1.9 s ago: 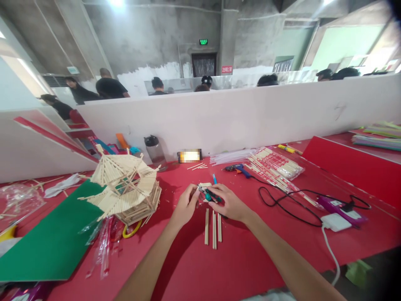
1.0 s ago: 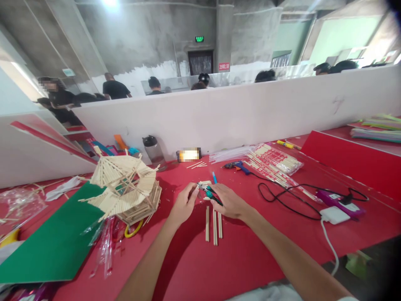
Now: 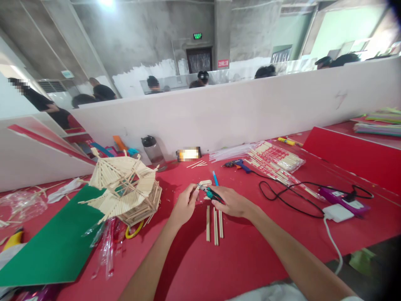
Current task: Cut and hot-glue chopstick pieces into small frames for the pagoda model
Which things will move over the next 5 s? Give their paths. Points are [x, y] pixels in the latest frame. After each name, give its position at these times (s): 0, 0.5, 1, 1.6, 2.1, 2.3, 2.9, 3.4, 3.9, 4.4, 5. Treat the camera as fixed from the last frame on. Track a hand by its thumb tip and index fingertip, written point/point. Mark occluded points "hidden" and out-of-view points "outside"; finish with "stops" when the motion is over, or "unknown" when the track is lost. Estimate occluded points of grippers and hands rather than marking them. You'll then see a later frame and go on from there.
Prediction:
green-handled cutting pliers: [212, 194] [212, 194] [212, 193] [214, 193] [215, 193] [215, 193] [214, 194] [213, 193] [211, 193] [211, 197] [234, 208]
left hand: [198, 190]/[200, 192] [199, 191]/[201, 192] [199, 191]/[201, 193] [200, 190]/[201, 193] [199, 190]/[201, 193] [199, 190]/[201, 193] [199, 190]/[202, 191] [199, 190]/[201, 192] [197, 190]/[199, 192] [198, 190]/[200, 193] [221, 186]/[220, 187]
right hand: [214, 202]/[206, 190] [214, 203]/[206, 190] [214, 202]/[206, 189] [214, 202]/[207, 188] [214, 202]/[206, 186] [214, 203]/[205, 187] [214, 204]/[206, 187] [213, 201]/[205, 187] [208, 198]/[207, 186] [209, 195]/[212, 201] [233, 187]/[229, 203]

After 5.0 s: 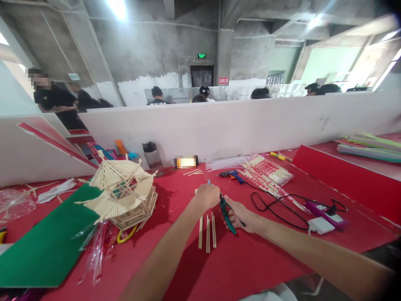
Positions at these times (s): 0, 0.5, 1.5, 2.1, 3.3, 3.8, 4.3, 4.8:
green-handled cutting pliers: [226, 212] [227, 215] [226, 198] [227, 200] [237, 194] stops
short cut chopstick pair: hidden hidden [207, 205] [207, 205] [207, 205] [202, 196] [204, 193] [205, 194]
right hand: [226, 196]/[222, 211] [229, 197]/[224, 211] [223, 184]/[222, 198] [227, 185]/[224, 201] [216, 198]/[215, 196] [205, 197]/[203, 198] [208, 193]/[203, 196] [207, 194]/[205, 200]

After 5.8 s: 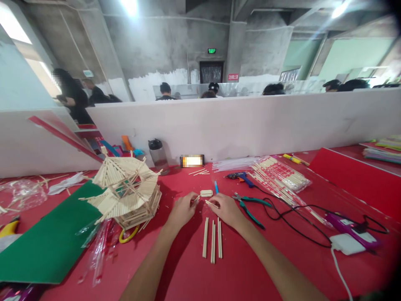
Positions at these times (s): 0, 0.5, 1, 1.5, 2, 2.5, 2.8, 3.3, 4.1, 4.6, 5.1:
blue hot glue gun: [241, 177] [241, 177] [241, 177] [242, 176] [249, 167] [222, 164] [216, 170] [217, 169] [215, 174] stops
left hand: [198, 201]/[200, 198] [194, 201]/[193, 203] [194, 201]/[192, 204] [194, 201]/[193, 204] [195, 197]/[192, 200] [199, 188]/[197, 194] [194, 187]/[195, 189] unknown
right hand: [209, 203]/[209, 204] [231, 188]/[232, 187] [247, 182]/[252, 182] [248, 182]/[249, 180] [253, 175]/[255, 173] [224, 171]/[224, 177] [218, 179]/[215, 187] [221, 180]/[215, 186] [216, 182]/[213, 191] [218, 181]/[216, 192] [217, 185]/[216, 197]

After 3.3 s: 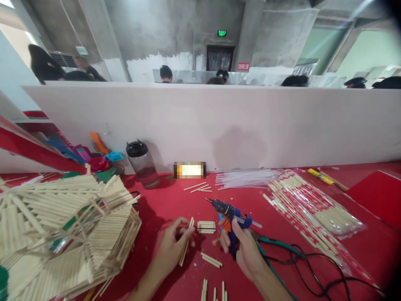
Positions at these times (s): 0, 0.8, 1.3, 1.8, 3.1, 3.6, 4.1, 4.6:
blue hot glue gun: [232, 218] [227, 224] [226, 221] [224, 221] [224, 220] [227, 219] [237, 224] [235, 221]
longer cut chopstick pair: [186, 239] [190, 234] [190, 235] [190, 235] [191, 236] [182, 219] [187, 183] [185, 181]
right hand: [233, 219]/[222, 224] [224, 222]/[218, 231] [228, 219]/[223, 230] [226, 224]/[222, 238] [227, 221]/[224, 237] [229, 219]/[224, 232] [232, 217]/[225, 229] [231, 218]/[223, 229]

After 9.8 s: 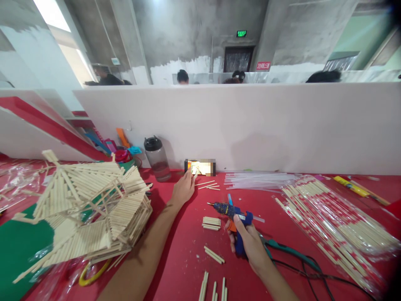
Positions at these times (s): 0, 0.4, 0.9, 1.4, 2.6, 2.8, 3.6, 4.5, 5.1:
right hand: [235, 215]/[227, 228] [235, 215]/[228, 229] [235, 216]/[228, 229] [234, 215]/[227, 228] [234, 215]/[227, 228] [234, 215]/[227, 228] [235, 216]/[227, 229] [235, 215]/[229, 228] [232, 223]/[236, 230]

